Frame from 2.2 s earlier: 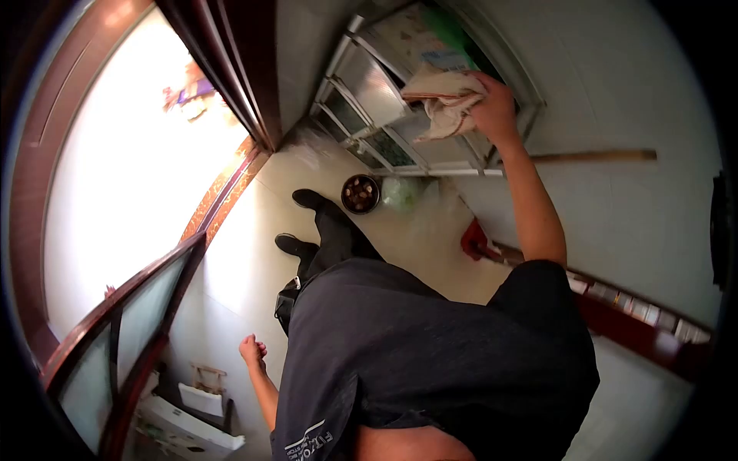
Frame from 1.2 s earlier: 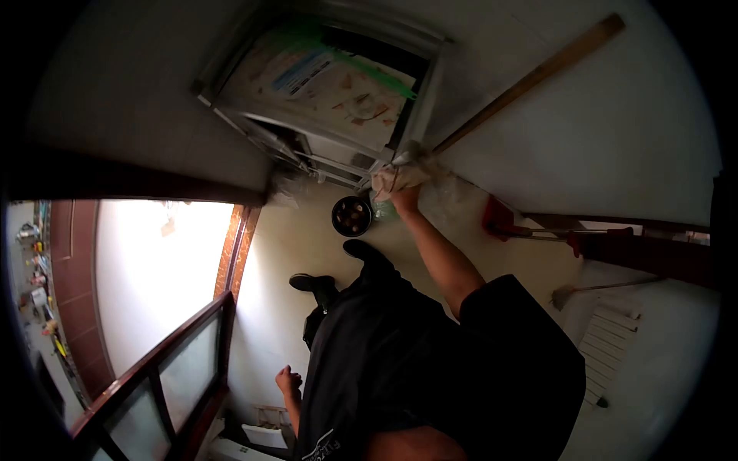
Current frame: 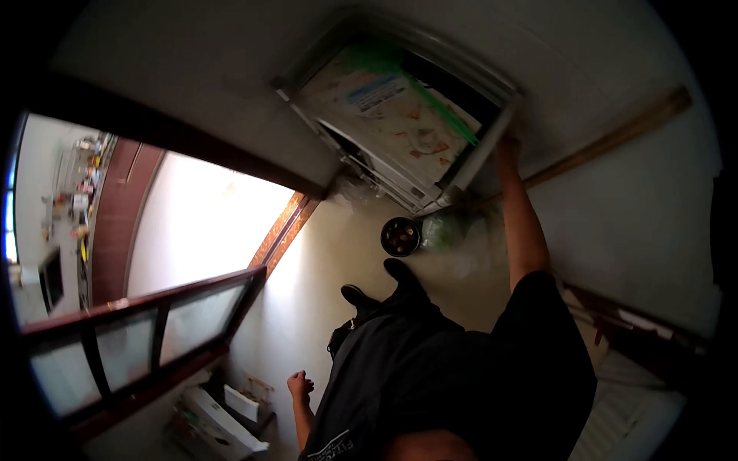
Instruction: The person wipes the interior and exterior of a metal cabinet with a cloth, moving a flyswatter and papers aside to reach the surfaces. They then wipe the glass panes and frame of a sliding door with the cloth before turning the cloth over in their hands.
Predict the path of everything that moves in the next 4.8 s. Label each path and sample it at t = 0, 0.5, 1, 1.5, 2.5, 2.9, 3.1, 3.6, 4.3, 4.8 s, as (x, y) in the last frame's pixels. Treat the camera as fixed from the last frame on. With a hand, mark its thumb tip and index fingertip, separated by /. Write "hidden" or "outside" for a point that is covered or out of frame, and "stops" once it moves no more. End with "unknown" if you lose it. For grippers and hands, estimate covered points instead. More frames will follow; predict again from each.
beige cloth with red print: (468, 231) (471, 241) (382, 286) (337, 276) (207, 369) (212, 423) (211, 424) (188, 422) (166, 414) (162, 405)
left hand: (302, 367)/(305, 371) (312, 377)/(315, 380) (330, 413)/(332, 415) (315, 410)/(318, 410) (274, 405)/(279, 406) (220, 417)/(215, 415) (219, 420)/(220, 417) (190, 436)/(190, 431) (170, 431)/(168, 429) (161, 416)/(161, 410)
right hand: (493, 139)/(500, 138) (475, 232)/(481, 224) (381, 275)/(377, 261) (332, 267)/(333, 259) (207, 371)/(205, 366) (209, 431)/(199, 421) (205, 430)/(194, 421) (176, 397)/(179, 395) (155, 386)/(157, 386) (147, 382)/(149, 386)

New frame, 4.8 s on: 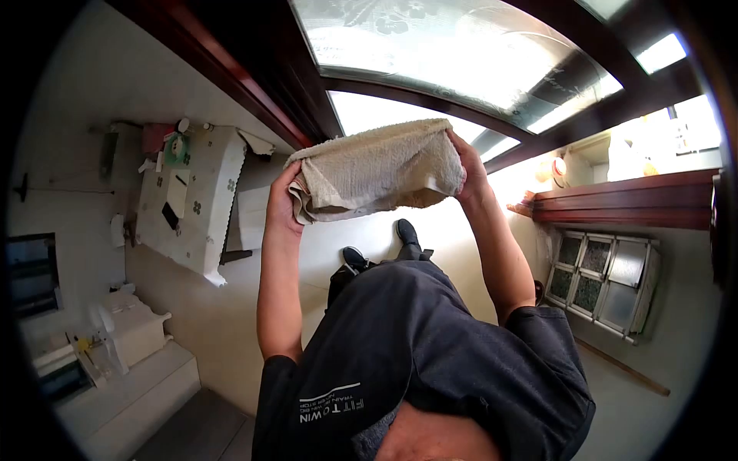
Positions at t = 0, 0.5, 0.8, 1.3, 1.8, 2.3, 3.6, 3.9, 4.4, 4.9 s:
beige cloth with red print: (375, 169) (421, 152) (506, 130) (646, 85) (579, 14) outside outside outside hidden outside
sliding door with frosted glass panes: (455, 48) (455, 48) (455, 48) (465, 45) (429, 36) (401, 27) stops
left hand: (295, 159)/(314, 154) (453, 197)/(441, 192) (415, 189)/(403, 183) (313, 251)/(304, 252) (310, 263)/(306, 271) (312, 293)/(310, 298) (314, 312)/(316, 316) (312, 306)/(314, 311) (300, 296)/(303, 301) (312, 301)/(311, 302)
right hand: (450, 128)/(427, 129) (446, 160)/(426, 146) (517, 132)/(518, 117) (643, 85)/(651, 75) (574, 23)/(580, 5) outside outside outside unknown

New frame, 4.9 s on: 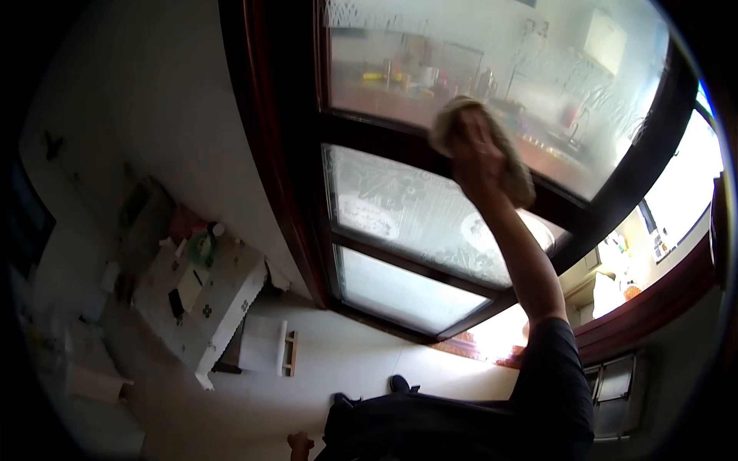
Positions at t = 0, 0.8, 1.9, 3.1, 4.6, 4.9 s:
beige cloth with red print: (484, 141) (498, 226) (527, 237) (425, 274) (492, 309) (543, 268)
left hand: (303, 431)/(301, 432) (276, 436)/(276, 438) (288, 421)/(289, 424) (288, 421)/(288, 426) (283, 411)/(283, 413) (279, 407)/(279, 409)
right hand: (464, 145)/(456, 126) (501, 234)/(492, 217) (529, 245)/(525, 234) (430, 278)/(428, 269) (505, 304)/(508, 292) (571, 275)/(575, 258)

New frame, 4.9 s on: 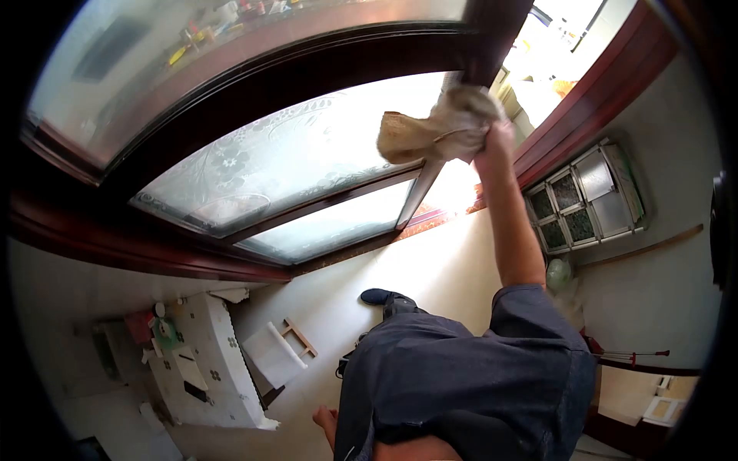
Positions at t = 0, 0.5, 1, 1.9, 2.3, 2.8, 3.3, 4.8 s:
beige cloth with red print: (444, 127) (505, 41) (491, 58) outside outside outside hidden (287, 103)
right hand: (486, 117)/(479, 94) (501, 37)/(522, 28) (490, 55)/(502, 42) (506, 5)/outside unknown

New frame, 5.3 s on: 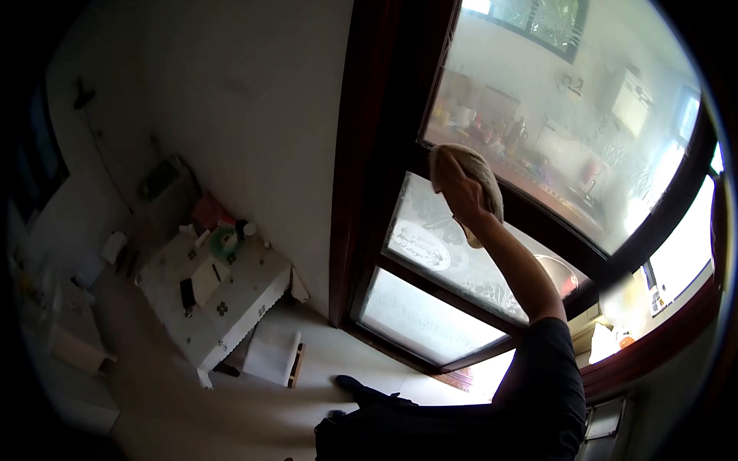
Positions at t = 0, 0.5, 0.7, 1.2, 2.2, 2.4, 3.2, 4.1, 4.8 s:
beige cloth with red print: (473, 182) (454, 73) (472, 46) (416, 179) (384, 257) (376, 265) (318, 324) (167, 334) (116, 322)
left hand: (292, 460)/outside (302, 431)/(300, 434) (299, 428)/(298, 438) (275, 454)/(272, 457) outside outside (272, 460)/outside (205, 399)/(189, 397) (147, 357)/(131, 351)
right hand: (453, 176)/(437, 158) (435, 44)/(424, 30) outside (384, 174)/(378, 169) (359, 258)/(354, 259) (355, 264)/(353, 263) (325, 308)/(316, 305) (169, 302)/(154, 306) (101, 292)/(94, 301)

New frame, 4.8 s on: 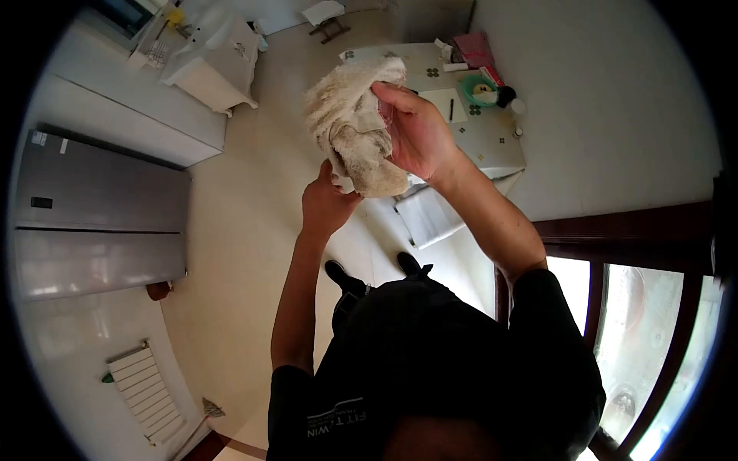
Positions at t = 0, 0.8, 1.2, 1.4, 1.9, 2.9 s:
beige cloth with red print: (357, 124) (177, 128) (184, 90) (190, 74) (187, 65) (180, 12)
left hand: (360, 181)/(337, 158) (166, 151)/(176, 147) (142, 108)/(154, 101) (144, 86)/(156, 78) (152, 58)/(164, 53) (175, 23)/(193, 19)
right hand: (384, 81)/(350, 83) (158, 67)/(158, 70) (201, 22)/(200, 27) (218, 16)/(216, 21) (229, 34)/(233, 37) outside/(171, 2)

